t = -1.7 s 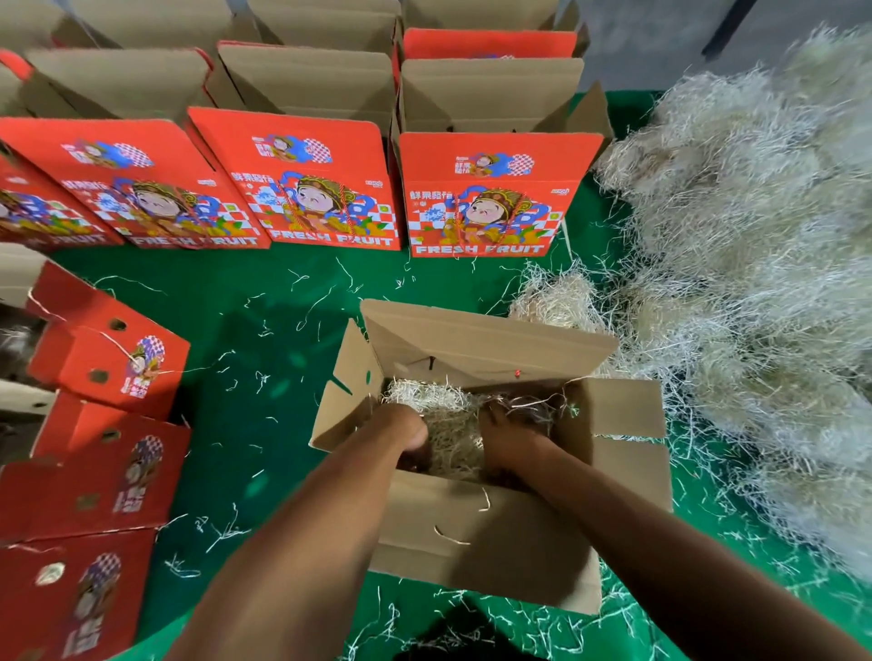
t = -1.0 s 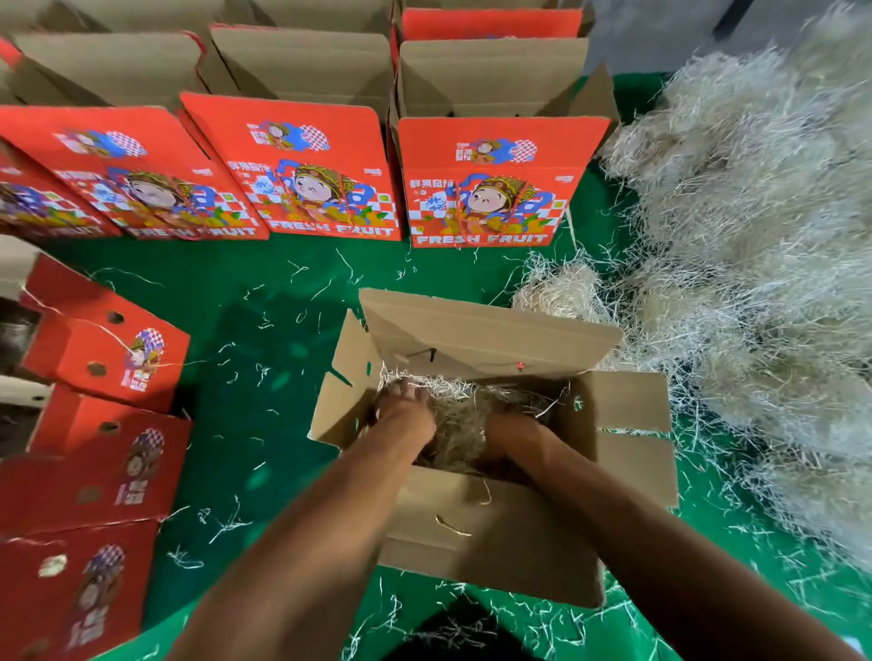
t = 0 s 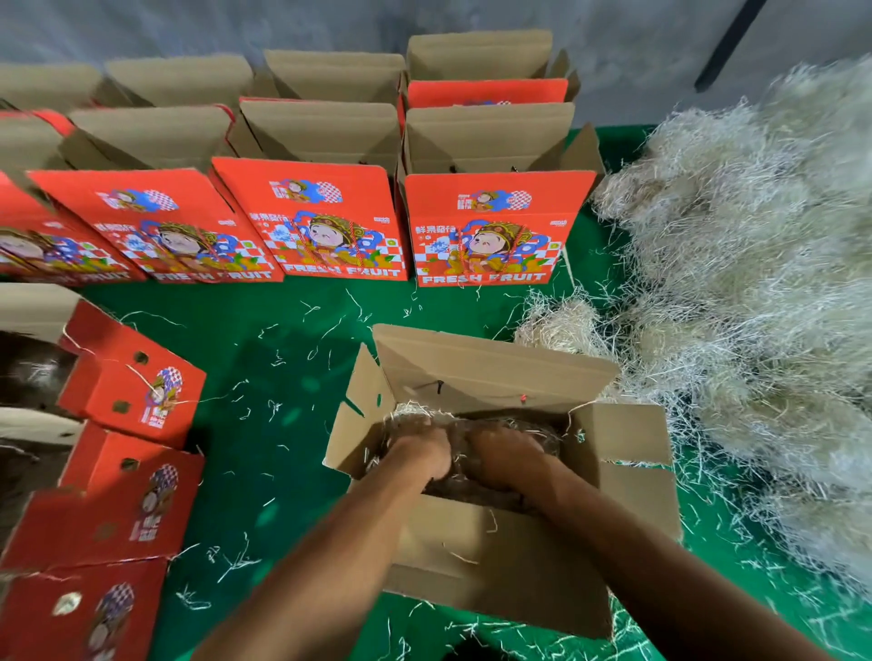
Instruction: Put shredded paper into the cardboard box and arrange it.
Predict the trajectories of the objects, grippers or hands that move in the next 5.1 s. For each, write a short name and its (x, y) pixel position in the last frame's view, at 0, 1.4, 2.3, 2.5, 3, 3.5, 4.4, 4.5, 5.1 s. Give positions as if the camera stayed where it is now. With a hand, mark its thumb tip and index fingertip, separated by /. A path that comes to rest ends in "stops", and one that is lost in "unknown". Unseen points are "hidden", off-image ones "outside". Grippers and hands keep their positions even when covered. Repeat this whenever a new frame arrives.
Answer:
bunch of shredded paper: (461, 447) (470, 474) (468, 474) (462, 474) (461, 469) (457, 469) (473, 485) (473, 483) (468, 502)
left hand: (427, 457)/(428, 439) (427, 454)/(425, 451) (447, 449)/(440, 466) (452, 514)/(441, 531) (432, 524)/(429, 533) (453, 525)/(437, 528) (425, 491)/(409, 436) (422, 485)/(410, 437) (436, 474)/(435, 461)
right hand: (471, 459)/(471, 433) (495, 449)/(500, 457) (471, 472)/(478, 482) (475, 511)/(487, 514) (467, 501)/(483, 523) (478, 518)/(486, 514) (534, 466)/(525, 436) (527, 471)/(523, 435) (511, 470)/(512, 444)

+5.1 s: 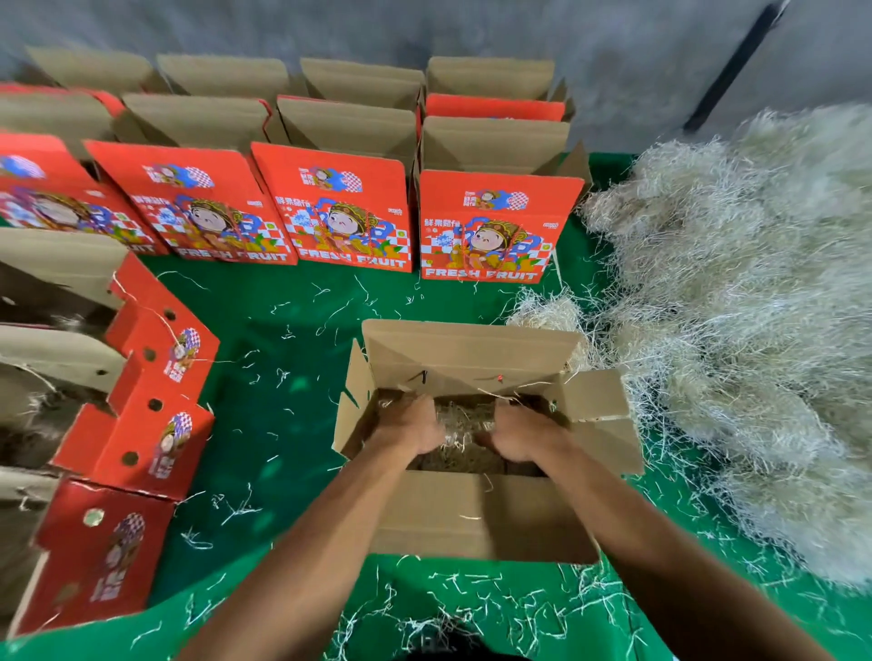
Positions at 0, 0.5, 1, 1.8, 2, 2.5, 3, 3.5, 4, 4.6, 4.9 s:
red cardboard fruit box: (480, 436) (471, 440) (469, 445) (305, 315) (282, 280) (215, 258) (262, 271) (317, 321) (225, 328) (166, 307) (143, 303)
bunch of shredded paper: (461, 436) (125, 330) stops
left hand: (430, 430)/(429, 421) (560, 474)/(544, 454) (530, 565)/(551, 477) (285, 351)/(299, 349) (266, 313)/(273, 308) (210, 284)/(210, 272) (264, 306)/(262, 292) (343, 369)/(338, 360) (227, 362)/(245, 353) (167, 328)/(167, 330) (140, 320)/(153, 318)
right hand: (497, 431)/(499, 412) (555, 391)/(564, 357) (582, 412)/(601, 399) (408, 328)/(410, 335) (377, 286)/(378, 295) (304, 250)/(308, 250) (350, 258)/(359, 273) (421, 309)/(427, 323) (316, 324)/(327, 335) (253, 292)/(262, 298) (232, 296)/(239, 305)

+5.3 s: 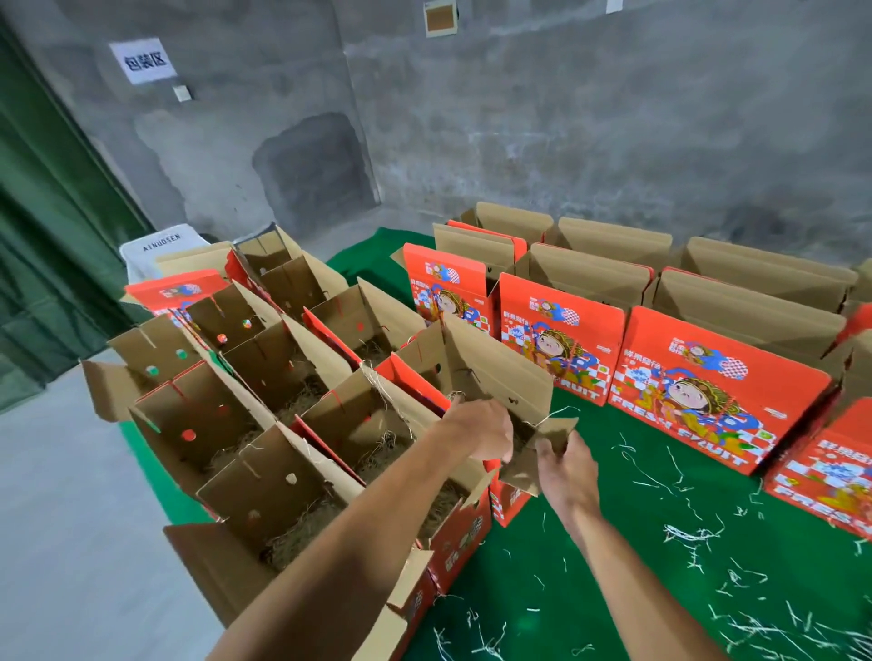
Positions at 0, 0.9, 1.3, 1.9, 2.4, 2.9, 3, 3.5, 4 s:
red cardboard fruit box: (834, 457) (834, 457) outside outside outside outside outside outside outside
left hand: (499, 446)/(507, 452) (856, 468)/outside outside outside outside outside outside outside outside
right hand: (539, 440)/(541, 447) outside outside outside outside outside outside outside outside

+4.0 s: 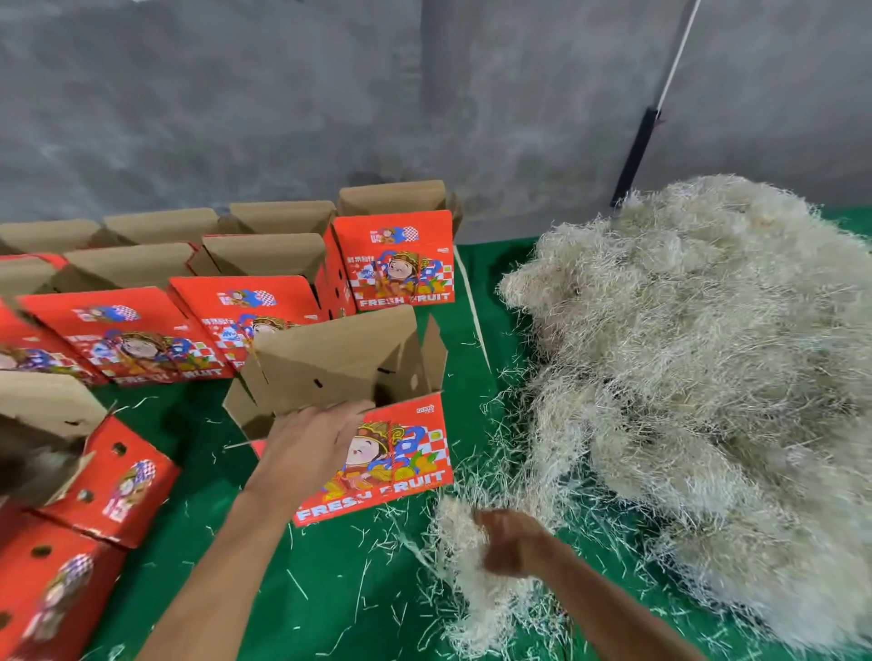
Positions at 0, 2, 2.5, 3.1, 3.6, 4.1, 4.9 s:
red cardboard fruit box: (352, 420) (309, 535) stops
bunch of shredded paper: (480, 566) hidden hidden (177, 370) (215, 404) (296, 393) (324, 401)

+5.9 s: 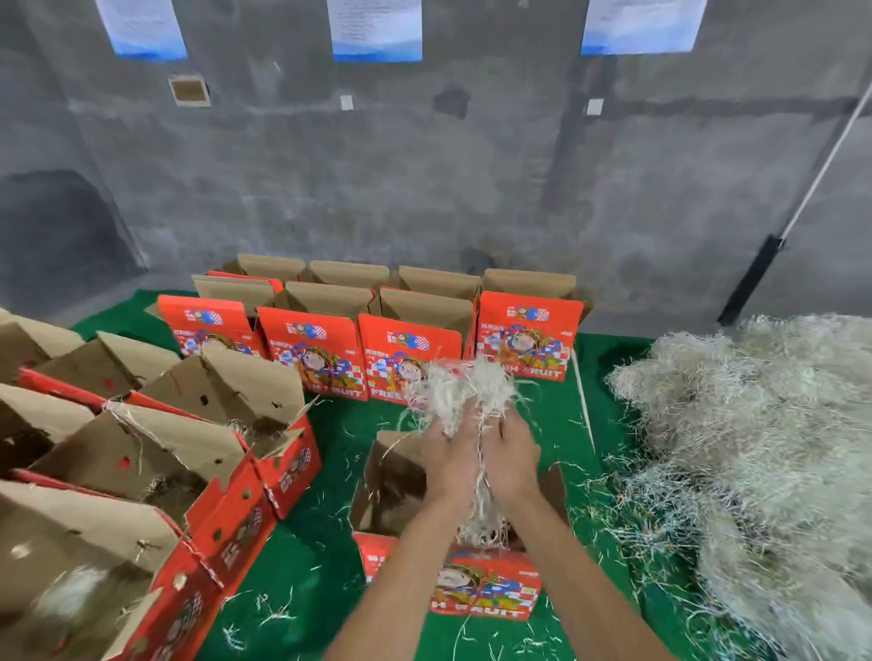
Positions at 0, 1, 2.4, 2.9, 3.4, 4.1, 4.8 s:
bunch of shredded paper: (473, 423) (461, 454) (450, 490) (448, 518) (447, 540) (454, 553) (450, 550)
left hand: (484, 405)/(453, 408) (385, 418)/(386, 440) (447, 466)/(444, 460) unknown
right hand: (494, 422)/(483, 418) (559, 420)/(544, 446) (478, 491)/(482, 453) unknown

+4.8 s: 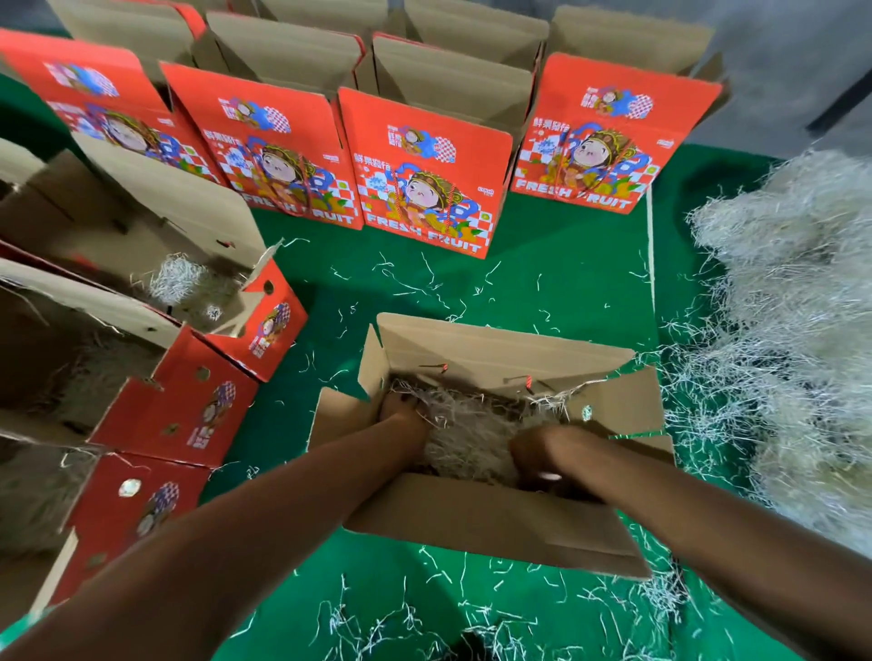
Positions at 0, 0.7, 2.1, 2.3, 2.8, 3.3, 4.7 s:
bunch of shredded paper: (470, 433) (470, 432) (464, 443) (466, 445) (480, 448) (476, 450) (475, 454)
left hand: (428, 450)/(438, 406) (437, 469)/(430, 460) (443, 462)/(448, 429) (438, 470)/(448, 433) (471, 467)/(450, 432) (437, 445)/(434, 433) (440, 456)/(454, 425)
right hand: (523, 477)/(535, 469) (497, 463)/(481, 432) (476, 473)/(464, 450) (500, 480)/(498, 472) (546, 454)/(509, 432) (511, 472)/(504, 441) (502, 470)/(507, 465)

